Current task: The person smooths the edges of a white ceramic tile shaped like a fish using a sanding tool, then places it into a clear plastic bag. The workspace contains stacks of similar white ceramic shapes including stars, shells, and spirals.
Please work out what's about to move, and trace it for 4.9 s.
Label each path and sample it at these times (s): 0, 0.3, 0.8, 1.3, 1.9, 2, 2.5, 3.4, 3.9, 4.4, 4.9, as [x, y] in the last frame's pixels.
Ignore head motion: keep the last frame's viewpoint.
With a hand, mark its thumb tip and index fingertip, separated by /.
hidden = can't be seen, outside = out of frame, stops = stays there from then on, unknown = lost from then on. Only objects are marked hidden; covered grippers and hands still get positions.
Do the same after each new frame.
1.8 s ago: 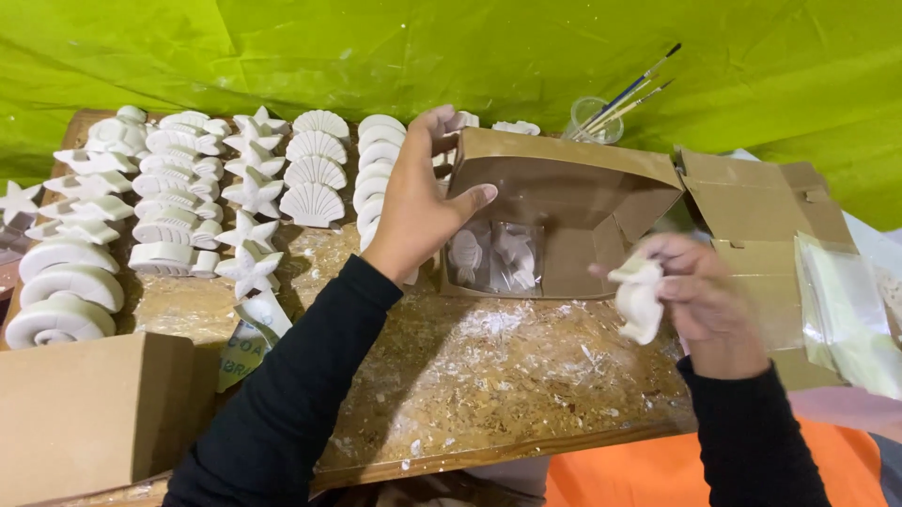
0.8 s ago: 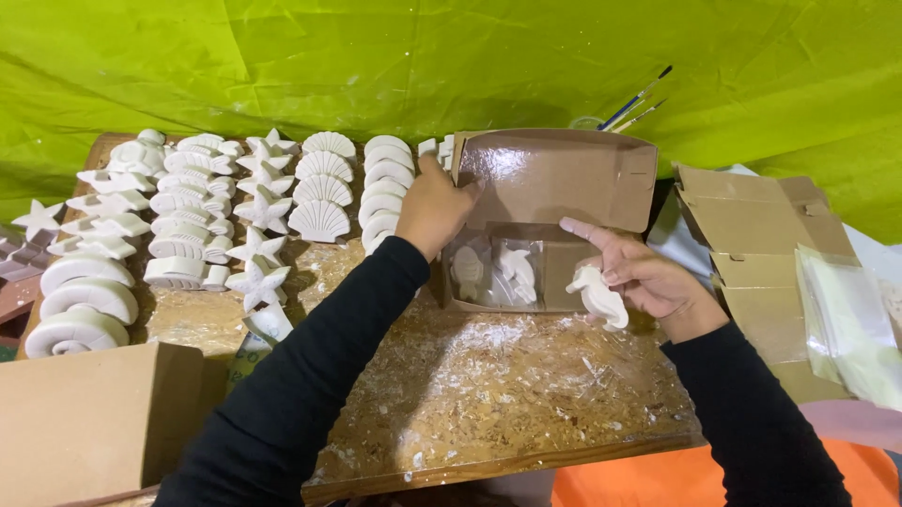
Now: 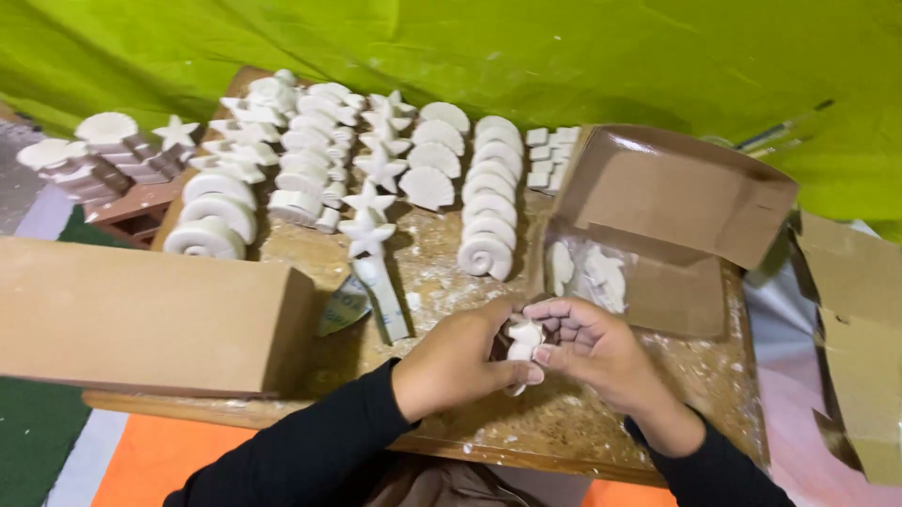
white ceramic seahorse figure: [523, 348] [480, 387] [399, 327] [397, 299] [383, 292] [390, 303] [397, 297] [393, 303] [386, 303] [392, 304] [385, 300]
folded gray sandpaper strip: [382, 296] [382, 296] [343, 257] [393, 270] [384, 299] [397, 272] [381, 314] [382, 317] [368, 335] [370, 331] [371, 328]
left hand: [536, 377]/[537, 297] [498, 409]/[506, 349] [385, 319]/[418, 267] [376, 269]/[405, 255] [356, 256]/[404, 257] [367, 261]/[417, 264] [376, 264]/[410, 278] [372, 266]/[411, 278] [364, 266]/[396, 286] [368, 269]/[393, 301] [362, 263]/[379, 301]
right hand: [536, 356]/[529, 315] [483, 298]/[472, 277] [392, 283]/[381, 253] [441, 308]/[429, 271] [429, 321]/[403, 306] [439, 303]/[413, 287] [419, 353]/[396, 327] [420, 343]/[394, 324] [412, 363]/[385, 341] [415, 357]/[386, 333] [422, 357]/[385, 341]

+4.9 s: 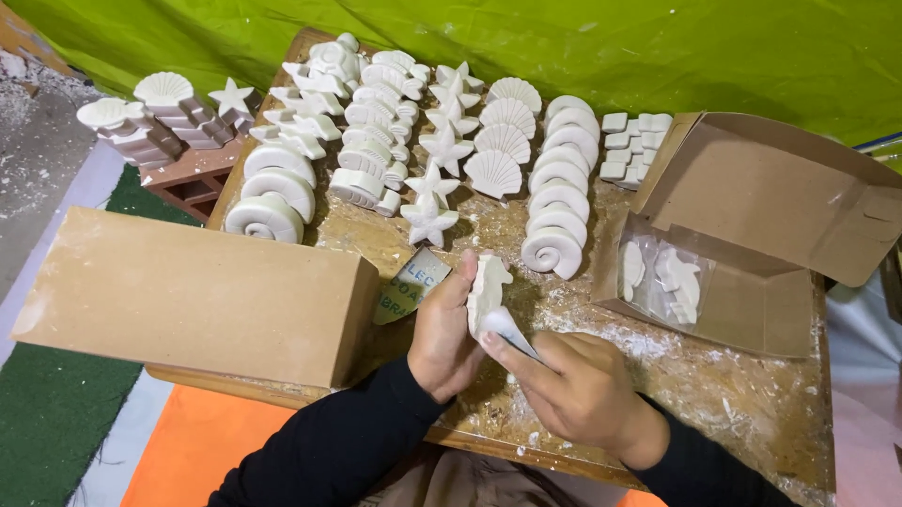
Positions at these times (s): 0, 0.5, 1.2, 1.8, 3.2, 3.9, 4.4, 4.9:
white ceramic seahorse figure: [486, 293] [499, 304] [499, 306] [497, 302] [493, 312] [497, 316] [495, 310] [493, 317]
folded gray sandpaper strip: [506, 331] [510, 326] [513, 319] [505, 332] [524, 296] [545, 280] [498, 331] [532, 295]
left hand: [467, 251]/[480, 293] [484, 259]/[521, 268] [488, 264]/[517, 255] [481, 259]/[511, 252] [484, 266]/[513, 252] [488, 270]/[496, 302] [486, 271]/[487, 291] [491, 272]/[494, 293]
right hand: [522, 360]/[492, 338] [522, 357]/[496, 330] [522, 345]/[502, 322] [516, 362]/[491, 336] [523, 334]/[513, 304] [549, 317]/[535, 287] [510, 367]/[487, 333] [534, 333]/[518, 300]

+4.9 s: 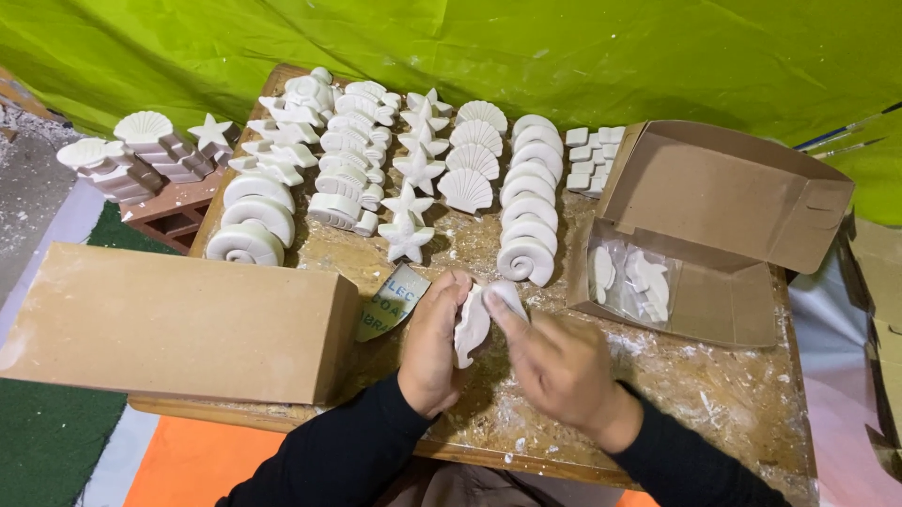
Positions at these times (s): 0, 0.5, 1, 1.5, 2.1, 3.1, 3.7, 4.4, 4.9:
white ceramic seahorse figure: [471, 324] [481, 322] [469, 317] [469, 318] [470, 313] [485, 308] [487, 310] [477, 300] [482, 315]
folded gray sandpaper strip: [506, 300] [492, 318] [479, 344] [505, 309] [490, 338] [511, 292] [503, 297] [509, 318] [512, 299]
left hand: [467, 280]/[470, 300] [473, 283]/[476, 300] [457, 279]/[469, 296] [463, 274]/[470, 300] [463, 274]/[467, 292] [486, 264]/[486, 282] [489, 270]/[492, 284] [472, 262]/[478, 281] [487, 269]/[490, 287]
right hand: [510, 337]/[492, 305] [500, 346]/[483, 321] [498, 374]/[464, 352] [508, 347]/[493, 317] [503, 370]/[476, 350] [517, 324]/[498, 302] [512, 327]/[492, 304] [509, 353]/[501, 323] [508, 343]/[498, 307]

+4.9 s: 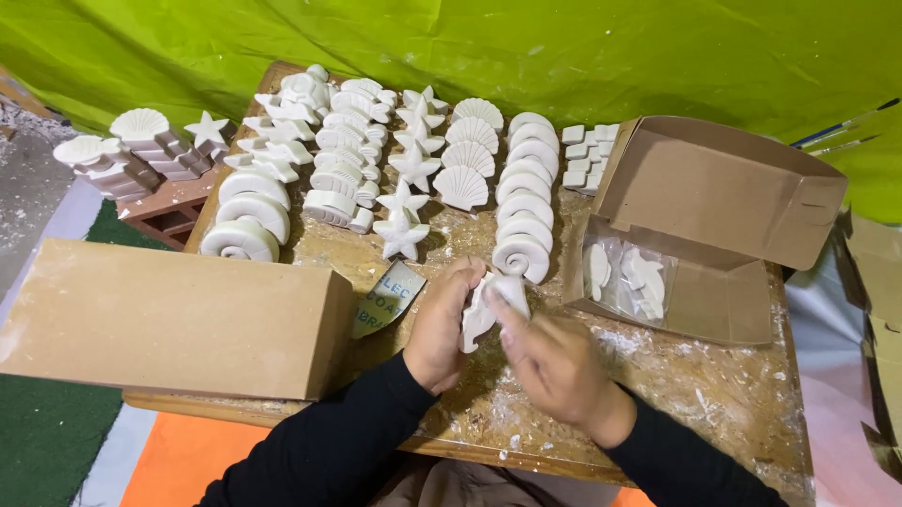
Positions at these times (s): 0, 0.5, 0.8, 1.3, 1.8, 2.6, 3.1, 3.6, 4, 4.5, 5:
white ceramic seahorse figure: [478, 311] [477, 299] [475, 301] [473, 299] [475, 309] [474, 299] [470, 302] [483, 302] [475, 311] [481, 290] [511, 297]
folded gray sandpaper strip: [509, 296] [480, 333] [481, 330] [508, 303] [514, 290] [485, 323] [505, 288] [484, 314] [501, 294] [499, 358] [499, 358]
left hand: [484, 265]/[486, 284] [473, 257]/[476, 281] [474, 257]/[474, 278] [472, 255]/[481, 276] [481, 264]/[483, 279] [469, 258]/[478, 269] [467, 259]/[474, 268] [478, 265]/[481, 281] [477, 267]/[480, 281] [470, 257]/[478, 258] [514, 287]/[499, 277]
right hand: [505, 340]/[494, 304] [495, 367]/[468, 339] [494, 363]/[470, 337] [508, 352]/[494, 312] [505, 332]/[500, 288] [505, 342]/[473, 321] [520, 324]/[490, 288] [489, 336]/[471, 311] [507, 322]/[488, 296] [515, 335]/[511, 298] [546, 289]/[528, 291]

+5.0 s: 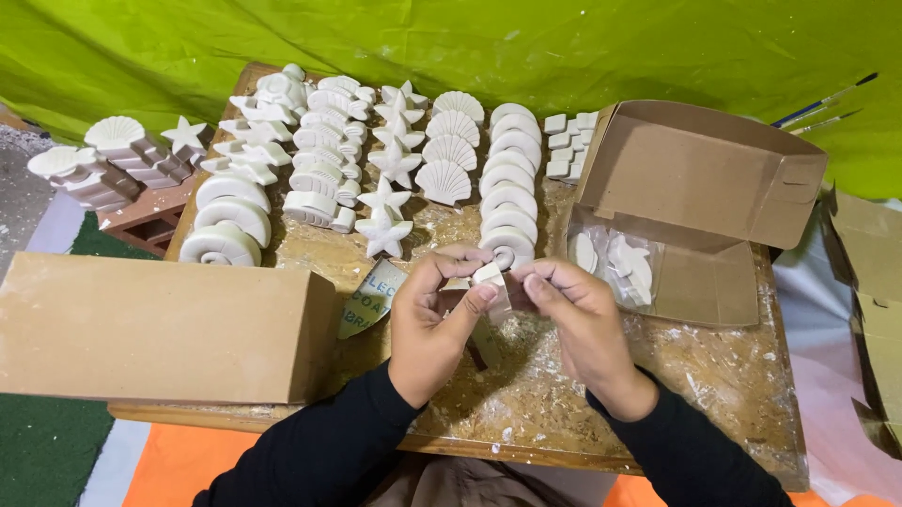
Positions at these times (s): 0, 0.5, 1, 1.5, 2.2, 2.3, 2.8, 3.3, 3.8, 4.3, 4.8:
white ceramic seahorse figure: [490, 290] [497, 319] [495, 323] [506, 292] [517, 307] [517, 307] [517, 305] [517, 306] [483, 285] [489, 299] [509, 301]
left hand: [492, 280]/[478, 271] [504, 288]/[487, 280] [512, 294]/[493, 286] [517, 311]/[510, 262] [520, 321]/[522, 289] [520, 321]/[522, 289] [517, 322]/[521, 284] [522, 322]/[519, 281] [473, 273]/[484, 239] [486, 284]/[500, 254] [519, 315]/[519, 281]
right hand: [525, 280]/[508, 283] [504, 316]/[512, 305] [512, 321]/[504, 313] [525, 297]/[519, 301] [533, 301]/[536, 295] [527, 301]/[537, 299] [523, 303]/[530, 304] [530, 301]/[519, 296] [516, 307]/[507, 300] [509, 310]/[502, 307] [515, 312]/[499, 275]

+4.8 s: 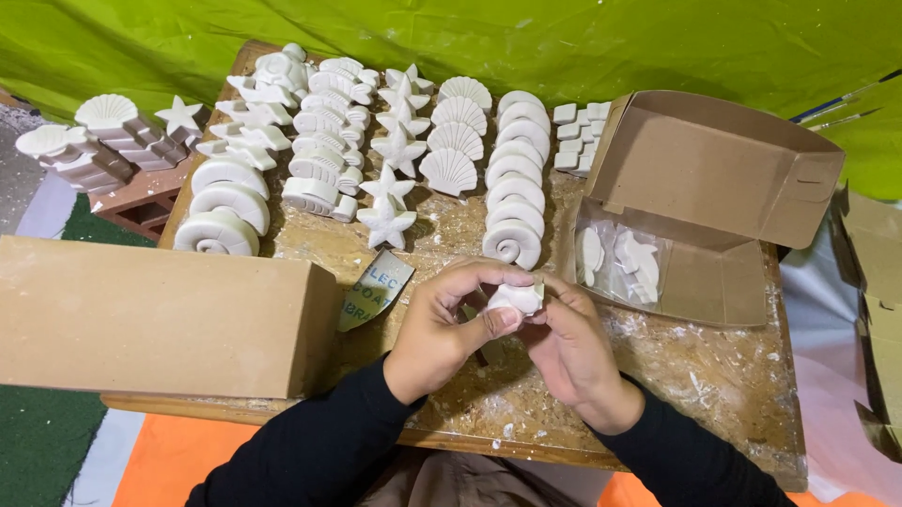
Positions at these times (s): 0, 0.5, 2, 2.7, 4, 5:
white ceramic seahorse figure: [516, 300] [497, 291] [505, 316] [454, 271] [470, 279] [441, 268]
folded gray sandpaper strip: [486, 352] [486, 352] [486, 352] [486, 352] [486, 352] [492, 335]
left hand: [527, 315]/[528, 279] [495, 278]/[503, 247] [498, 286]/[524, 271] [434, 233]/[483, 250] [462, 264]/[478, 243] [410, 229]/[461, 238]
right hand: [521, 311]/[505, 271] [540, 296]/[532, 291] [551, 280]/[538, 283] [448, 469]/[420, 355] [502, 323]/[486, 296] [465, 335]/[471, 295]

